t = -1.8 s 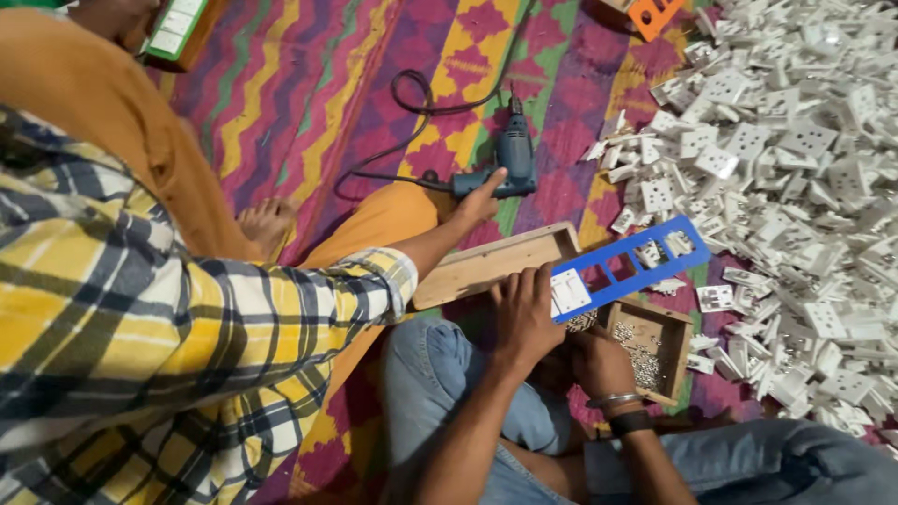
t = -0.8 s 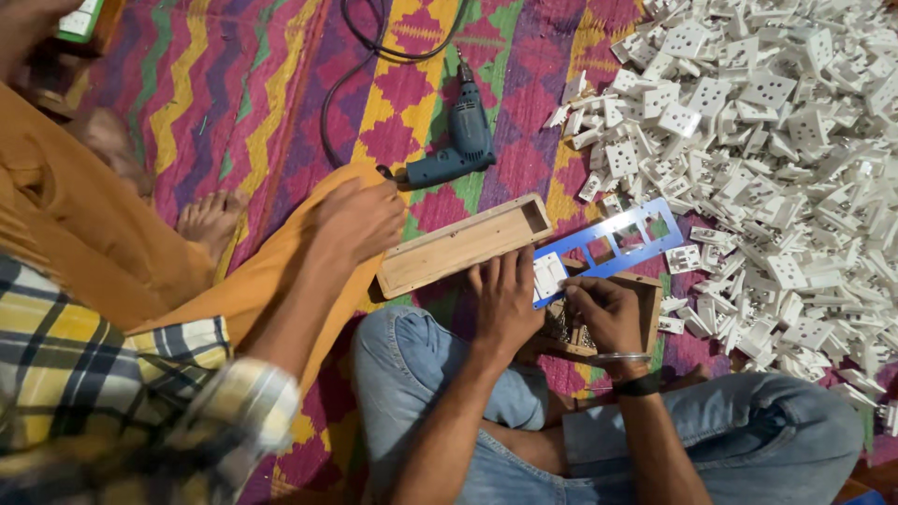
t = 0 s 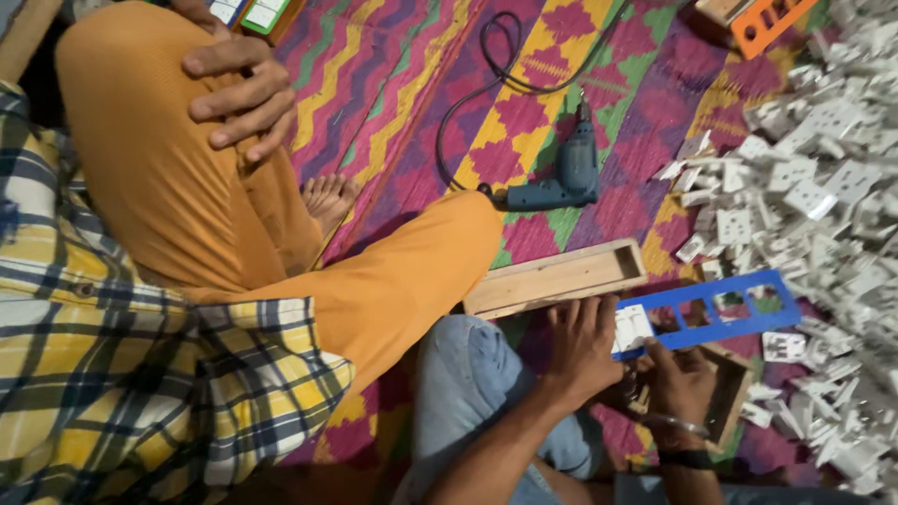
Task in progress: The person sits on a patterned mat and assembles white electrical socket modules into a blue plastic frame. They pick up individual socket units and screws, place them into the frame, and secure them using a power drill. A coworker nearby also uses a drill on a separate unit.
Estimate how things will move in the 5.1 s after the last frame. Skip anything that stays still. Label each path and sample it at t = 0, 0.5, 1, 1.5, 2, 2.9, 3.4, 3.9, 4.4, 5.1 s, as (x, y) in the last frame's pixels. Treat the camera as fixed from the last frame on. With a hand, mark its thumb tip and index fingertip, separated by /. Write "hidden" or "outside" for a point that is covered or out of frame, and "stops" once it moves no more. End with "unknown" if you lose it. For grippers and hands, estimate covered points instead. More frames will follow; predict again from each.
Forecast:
blue plastic frame with white switch modules: (699, 314) (706, 339) (685, 315) (671, 300) (666, 297) (695, 314) (695, 323) (667, 285) (671, 287) (705, 330)
left hand: (618, 354)/(615, 294) (634, 341)/(626, 317) (608, 323)/(598, 311) (604, 350)/(583, 291) (604, 343)/(581, 287) (598, 334)/(618, 287) (605, 337)/(622, 293) (603, 324)/(588, 275) (601, 332)/(591, 276) (607, 343)/(626, 301)
right hand: (654, 339)/(661, 332) (628, 306)/(623, 296) (601, 315)/(587, 288) (603, 332)/(581, 290) (618, 365)/(632, 347) (650, 312)/(650, 307) (654, 316)/(671, 314) (604, 360)/(605, 347) (643, 342)/(645, 337) (635, 331)/(638, 322)

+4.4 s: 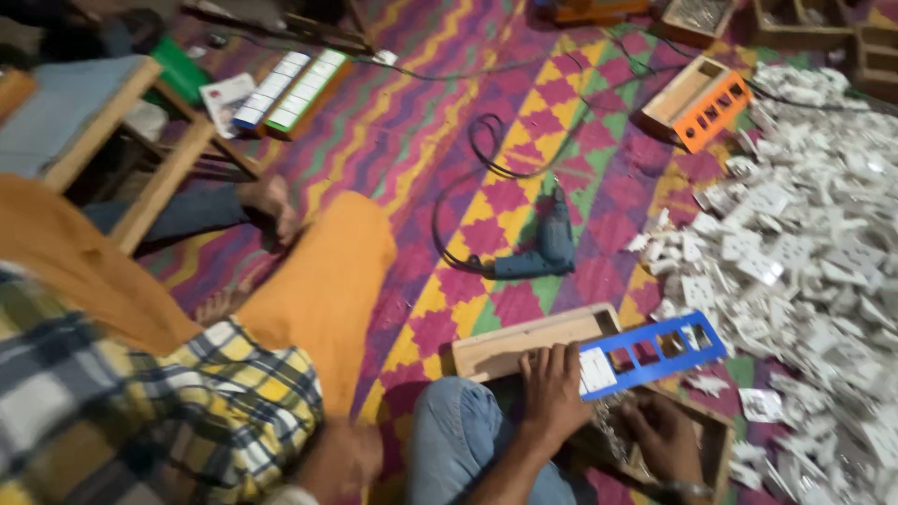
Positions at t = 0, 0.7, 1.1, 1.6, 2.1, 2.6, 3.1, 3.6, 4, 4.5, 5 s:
blue plastic frame with white switch modules: (645, 355) (679, 396) (683, 407) (669, 365) (625, 334) (624, 330) (624, 341) (646, 356) (648, 359) (657, 351) (664, 347)
left hand: (587, 397)/(574, 343) (591, 407)/(606, 367) (598, 415)/(613, 375) (612, 405)/(595, 352) (585, 383)/(562, 331) (584, 382)/(560, 329) (583, 388)/(559, 334) (587, 400)/(582, 344) (589, 389)/(586, 346) stops
right hand: (627, 409)/(629, 406) (618, 397)/(620, 388) (621, 396)/(634, 392) (668, 387)/(661, 396) (594, 430)/(589, 419) (621, 415)/(613, 410) (621, 417)/(615, 409) (613, 399)/(606, 395) (610, 399)/(610, 404) (605, 397)/(611, 400) (606, 396)/(617, 406)

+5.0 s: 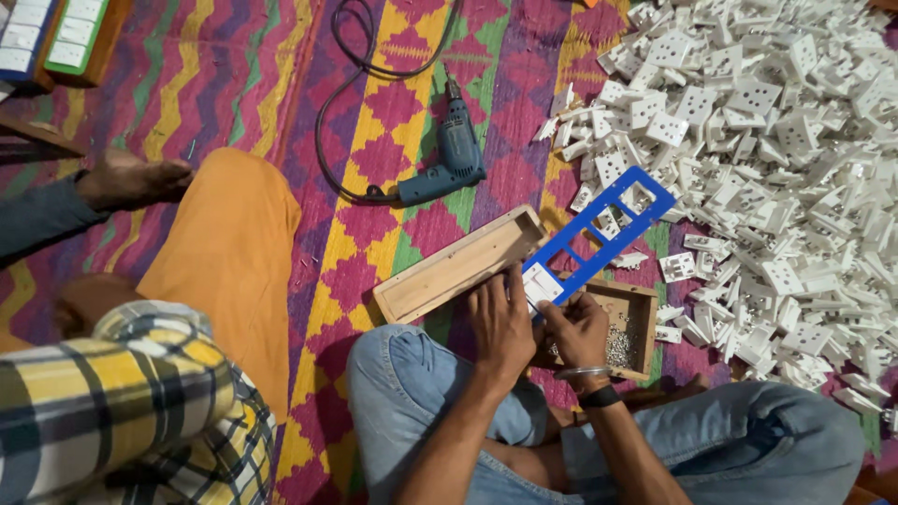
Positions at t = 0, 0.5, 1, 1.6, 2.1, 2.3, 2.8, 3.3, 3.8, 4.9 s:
blue plastic frame with white switch modules: (592, 241) (604, 259) (567, 229) (560, 234) (576, 244) stops
left hand: (526, 306)/(515, 261) (575, 350)/(578, 291) (513, 278)/(537, 259) (501, 273)/(533, 263) (515, 282)/(533, 286) (515, 281)/(535, 286) (513, 283)/(536, 283) (509, 284)/(539, 283) (506, 287)/(535, 286) (510, 287)/(533, 290)
right hand: (543, 302)/(555, 309) (605, 276)/(600, 276) (611, 292)/(604, 283) (590, 316)/(598, 314) (572, 289)/(568, 291) (573, 289)/(569, 293) (578, 287)/(574, 290) (578, 286)/(574, 290) (578, 290)/(573, 291) (568, 292)/(572, 288)

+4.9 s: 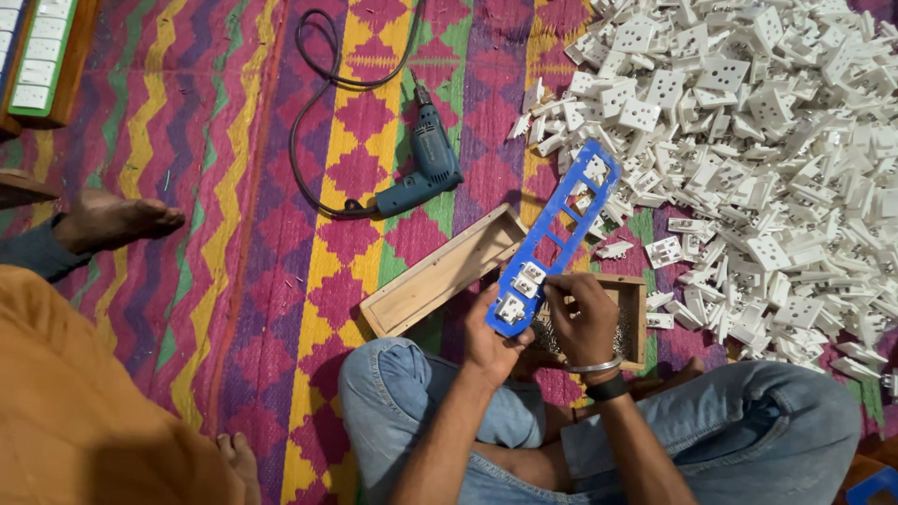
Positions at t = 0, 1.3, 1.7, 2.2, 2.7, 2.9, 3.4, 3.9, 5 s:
blue plastic frame with white switch modules: (553, 237) (524, 232) (527, 221) (528, 219) (542, 229) (551, 229) (559, 233) (558, 234) (528, 228)
left hand: (492, 285)/(515, 286) (472, 276)/(496, 269) (469, 271)/(494, 263) (471, 271)/(494, 265) (482, 276)/(504, 273) (490, 278)/(514, 278) (501, 282)/(523, 282) (498, 283)/(520, 283) (476, 276)/(504, 270)
right hand: (550, 286)/(553, 281) (575, 300)/(577, 308) (584, 322)/(586, 319) (587, 324)/(587, 314) (564, 309)/(562, 300) (554, 292)/(549, 284) (553, 295)/(554, 289) (548, 297)/(547, 286) (551, 307)/(547, 270)

